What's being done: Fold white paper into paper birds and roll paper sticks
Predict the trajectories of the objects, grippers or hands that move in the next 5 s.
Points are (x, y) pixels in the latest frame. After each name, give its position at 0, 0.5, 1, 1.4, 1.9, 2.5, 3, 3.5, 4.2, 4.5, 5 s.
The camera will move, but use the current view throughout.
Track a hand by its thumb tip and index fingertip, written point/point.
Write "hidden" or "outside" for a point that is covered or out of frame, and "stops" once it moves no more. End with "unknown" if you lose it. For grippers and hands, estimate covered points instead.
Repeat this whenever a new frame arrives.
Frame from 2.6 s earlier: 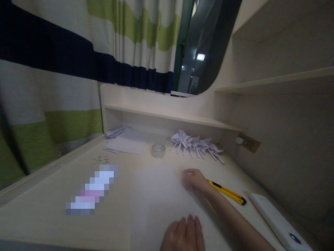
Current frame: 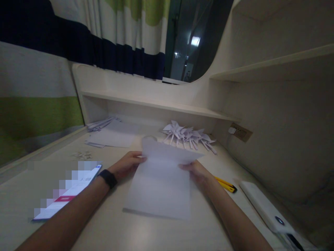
white paper sheet: (163, 178) (163, 181) (162, 163) (159, 164) (160, 178) (170, 189) (172, 195) (171, 194) (168, 166) (171, 144) (172, 150)
right hand: (180, 168)/(177, 158) (178, 165)/(176, 164) (180, 160)/(179, 154) (177, 167)/(172, 160) (177, 165)/(174, 152) (171, 165)/(178, 153) (173, 161)/(179, 156) (173, 162)/(179, 156) (181, 143)/(180, 142) (188, 128)/(186, 127) (185, 128)/(185, 129)

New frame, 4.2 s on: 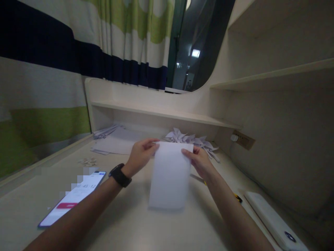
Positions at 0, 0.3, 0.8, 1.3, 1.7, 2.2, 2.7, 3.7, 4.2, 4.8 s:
white paper sheet: (171, 174) (173, 152) (174, 158) (174, 160) (173, 161) (175, 163) (175, 165) (166, 183) (165, 195) (164, 197)
left hand: (160, 146)/(160, 142) (164, 133)/(163, 127) (165, 135)/(165, 130) (165, 137)/(163, 130) (166, 137)/(164, 133) (164, 136)/(164, 134) (165, 136)/(164, 131) (155, 153)/(154, 152) (152, 169)/(152, 168) (151, 170)/(151, 169)
right hand: (183, 151)/(182, 150) (189, 136)/(187, 135) (187, 137)/(187, 137) (185, 139)/(185, 140) (185, 139)/(185, 139) (188, 136)/(187, 138) (195, 131)/(194, 138) (176, 155)/(177, 164) (162, 173)/(164, 166) (160, 187)/(159, 175)

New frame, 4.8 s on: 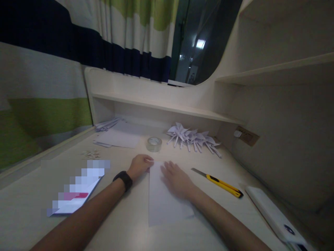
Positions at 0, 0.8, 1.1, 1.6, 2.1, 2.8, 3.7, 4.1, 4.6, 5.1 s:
white paper sheet: (167, 190) (167, 178) (164, 168) (171, 161) (174, 169) (164, 174) (173, 178) (173, 179) (175, 187) (176, 194)
left hand: (154, 163)/(154, 162) (158, 170)/(152, 173) (153, 161)/(151, 163) (167, 153)/(167, 145) (167, 148)/(168, 146) (159, 157)/(154, 164) (161, 162)/(159, 168) (161, 163)/(159, 169) (163, 167)/(160, 174) (161, 162)/(163, 162)
right hand: (163, 180)/(162, 168) (164, 197)/(159, 172) (166, 190)/(158, 179) (185, 149)/(185, 155) (183, 145)/(185, 151) (169, 186)/(169, 171) (181, 163)/(179, 162) (183, 160)/(182, 165) (184, 160)/(184, 164) (182, 162)/(180, 166)

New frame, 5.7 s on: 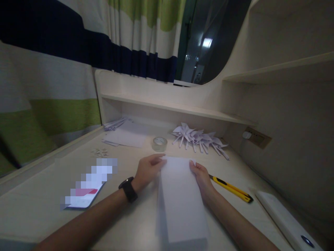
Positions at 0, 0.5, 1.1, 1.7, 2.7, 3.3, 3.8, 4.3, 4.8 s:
white paper sheet: (181, 197) (179, 199) (176, 198) (174, 200) (174, 197) (172, 194) stops
left hand: (166, 161)/(165, 156) (164, 160)/(164, 158) (163, 164)/(164, 166) (160, 167)/(160, 169) (161, 179)/(155, 174) (161, 178)/(155, 174) (160, 176)/(155, 173) (159, 175)/(156, 173) (163, 214)/(165, 191)
right hand: (188, 162)/(186, 166) (190, 161)/(184, 168) (174, 176)/(176, 164) (170, 187)/(167, 174) unknown

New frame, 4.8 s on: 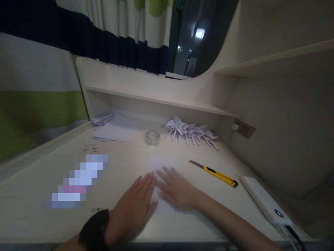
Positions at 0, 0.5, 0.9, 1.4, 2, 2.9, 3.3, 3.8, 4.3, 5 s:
white paper sheet: (163, 183) (166, 183) (165, 183) (158, 188) stops
left hand: (156, 203)/(158, 182) (155, 202)/(156, 183) (155, 203)/(156, 184) (165, 181)/(165, 170) (174, 180)/(175, 166) (173, 178)/(174, 166) (173, 178)/(179, 170) (175, 180)/(180, 171) (175, 182)/(180, 171) (175, 181)/(179, 169)
right hand: (161, 196)/(154, 180) (168, 174)/(170, 160) (172, 164)/(172, 154) (174, 173)/(173, 162) (177, 159)/(180, 160) (179, 173)/(180, 172) (179, 176)/(180, 175) (180, 185)/(181, 185) (182, 200)/(184, 201) (184, 232)/(187, 235)

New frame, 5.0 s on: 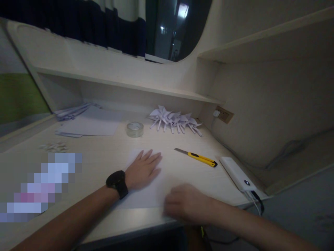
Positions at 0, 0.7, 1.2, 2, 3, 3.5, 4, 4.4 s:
left hand: (160, 169)/(163, 157) (160, 222)/(167, 206) (155, 224)/(169, 210) (156, 227)/(169, 209) (156, 233)/(170, 210) (156, 233)/(169, 210) (155, 235)/(169, 211) (154, 229)/(170, 211)
right hand: (168, 214)/(171, 216) (162, 168)/(163, 170) (162, 150)/(162, 150) (160, 152)/(160, 152) (163, 148)/(161, 149) (163, 148)/(161, 148) (163, 147)/(161, 147) (159, 151)/(159, 154)

